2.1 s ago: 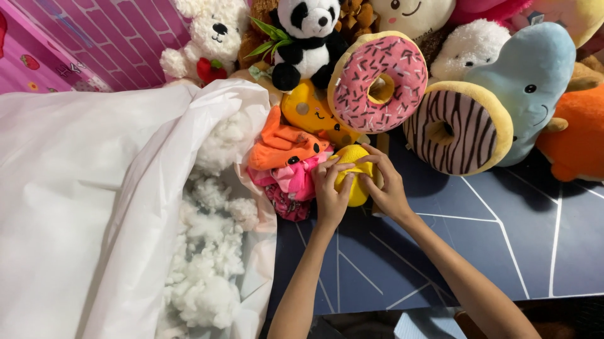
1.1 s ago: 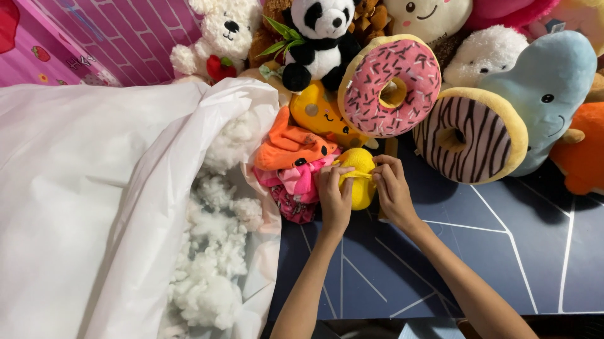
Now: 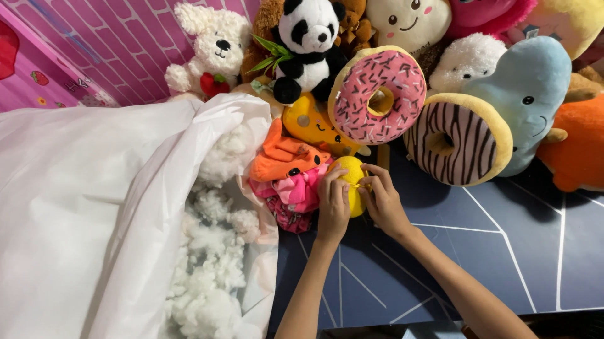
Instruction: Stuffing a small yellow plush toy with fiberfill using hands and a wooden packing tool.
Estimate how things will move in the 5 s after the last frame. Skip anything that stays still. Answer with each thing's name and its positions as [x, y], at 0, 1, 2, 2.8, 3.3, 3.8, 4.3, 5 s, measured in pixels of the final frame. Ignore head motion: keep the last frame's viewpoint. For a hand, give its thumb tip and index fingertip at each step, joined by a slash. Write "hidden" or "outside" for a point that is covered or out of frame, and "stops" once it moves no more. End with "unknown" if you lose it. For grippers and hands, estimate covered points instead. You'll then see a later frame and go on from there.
small yellow plush toy: [350, 185] [356, 177] [358, 185] stops
brown cylindrical packing tool: [383, 162] [383, 162] [386, 207] [341, 212] [358, 194] [312, 209] [294, 190] [296, 197]
left hand: [345, 183]/[347, 190] [368, 194]/[348, 167] [350, 196]/[348, 169] [373, 203]/[348, 170] [372, 201]/[349, 169] [373, 200]/[353, 172] [370, 195]/[355, 174] [374, 194]/[360, 176]
right hand: [360, 185]/[363, 186] [372, 175]/[372, 177] [403, 216]/[398, 184] [411, 158]/[419, 182] [426, 151]/[431, 175] [395, 165]/[405, 188] [369, 163]/[379, 183] [362, 172]/[373, 192]

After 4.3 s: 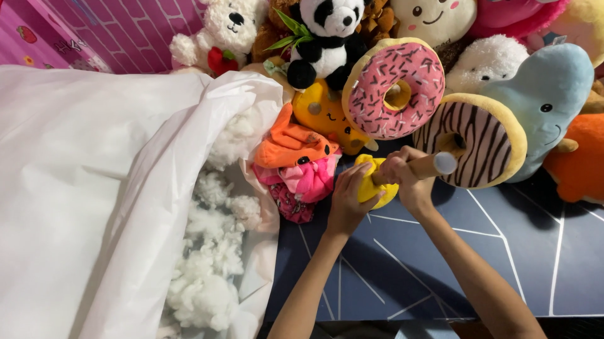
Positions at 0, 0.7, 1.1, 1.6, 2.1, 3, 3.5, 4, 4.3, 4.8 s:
small yellow plush toy: [374, 183] [373, 181] [379, 181] [364, 179] [362, 178] [361, 184] stops
brown cylindrical packing tool: [413, 170] [408, 176] [440, 178] [415, 184] [392, 189] [397, 168] [399, 158] [408, 160] [387, 166] [401, 158]
right hand: [391, 156]/[398, 177] [381, 165]/[390, 186] [427, 159]/[430, 185] [396, 171]/[399, 191] [366, 172]/[377, 194] [372, 157]/[380, 177] [377, 151]/[387, 167] [385, 151]/[395, 169] [361, 160]/[372, 177] [376, 152]/[386, 167]

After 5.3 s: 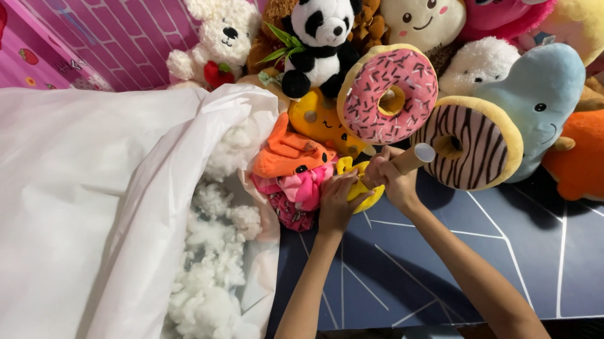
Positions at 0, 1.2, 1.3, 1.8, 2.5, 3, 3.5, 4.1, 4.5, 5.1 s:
brown cylindrical packing tool: [396, 167] [403, 196] [403, 195] [457, 180] [477, 159] [427, 167] [434, 170] [388, 156] [401, 165] [423, 216]
left hand: [375, 193]/[359, 179] [370, 191]/[359, 181] [368, 191]/[364, 190] [376, 194]/[357, 181] [379, 193]/[359, 179] [376, 192]/[356, 178] [373, 191]/[355, 178] [375, 191]/[353, 176] [372, 191]/[350, 175] [377, 196]/[354, 167]
right hand: [374, 159]/[382, 176] [367, 178]/[376, 201] [365, 174]/[379, 197] [406, 146]/[412, 164] [403, 139]/[410, 157] [378, 150]/[387, 165] [385, 144]/[393, 161] [365, 156]/[375, 170] [389, 147]/[394, 162] [397, 194]/[405, 175]

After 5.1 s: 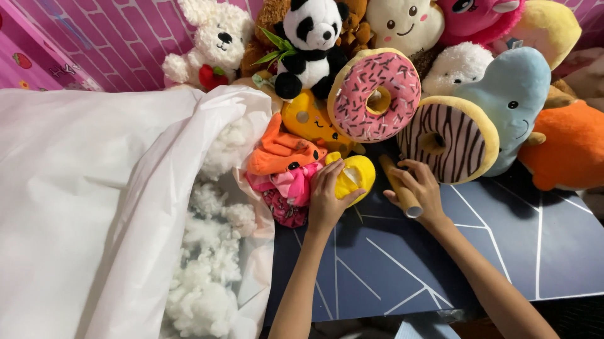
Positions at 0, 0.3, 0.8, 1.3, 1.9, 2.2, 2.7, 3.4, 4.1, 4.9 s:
brown cylindrical packing tool: [399, 186] [391, 180] [381, 180] stops
left hand: [366, 190]/[344, 163] [367, 190]/[345, 160] [368, 191]/[354, 169] [360, 186]/[354, 165] [357, 188]/[354, 165] [360, 188]/[357, 164] [364, 189]/[357, 164] [371, 196]/[352, 160] [216, 296]/[192, 259] [209, 309]/[185, 288]
right hand: [384, 188]/[391, 170] [386, 187]/[385, 173] [388, 177]/[382, 171] [366, 175]/[369, 173] [370, 173]/[369, 175] [361, 180]/[374, 174] [371, 176]/[371, 176] [397, 169]/[388, 159] [368, 207]/[366, 188] [226, 253]/[214, 252]

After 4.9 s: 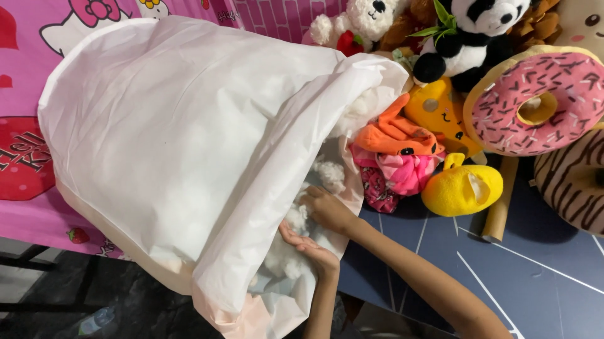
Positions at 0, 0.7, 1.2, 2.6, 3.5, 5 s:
clump of white fiberfill: [298, 215] [326, 191] [346, 171] [522, 170] [495, 189] [486, 187]
left hand: [295, 248]/[278, 223] [313, 221]/[306, 200] [306, 226]/[311, 224] [514, 166]/[516, 168] [473, 189]/[478, 173] [462, 177]/[480, 159]
right hand: [312, 210]/[302, 204] [331, 197]/[325, 184] [358, 171]/[356, 156] [502, 178]/[531, 153] [489, 195]/[506, 180] [509, 185]/[481, 172]

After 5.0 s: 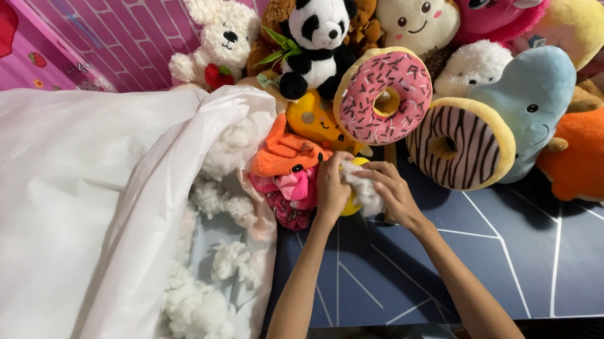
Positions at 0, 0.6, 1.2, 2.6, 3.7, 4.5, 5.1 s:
small yellow plush toy: [353, 186] [356, 183] [356, 174] [359, 177] [357, 180] [356, 182] [352, 183]
clump of white fiberfill: [363, 187] [359, 187] [357, 189] [367, 204] [366, 208] [364, 191] [356, 191]
left hand: [345, 182]/[352, 162] [349, 184]/[356, 162] [347, 182]/[343, 158] [355, 181]/[355, 160] [361, 183]/[364, 163] [362, 183]/[358, 159] [339, 180]/[344, 162]
right hand: [376, 183]/[355, 175] [376, 186]/[361, 156] [363, 187]/[361, 165] [366, 181]/[358, 150] [366, 180]/[368, 166] [368, 184]/[360, 159] [352, 187]/[351, 158]

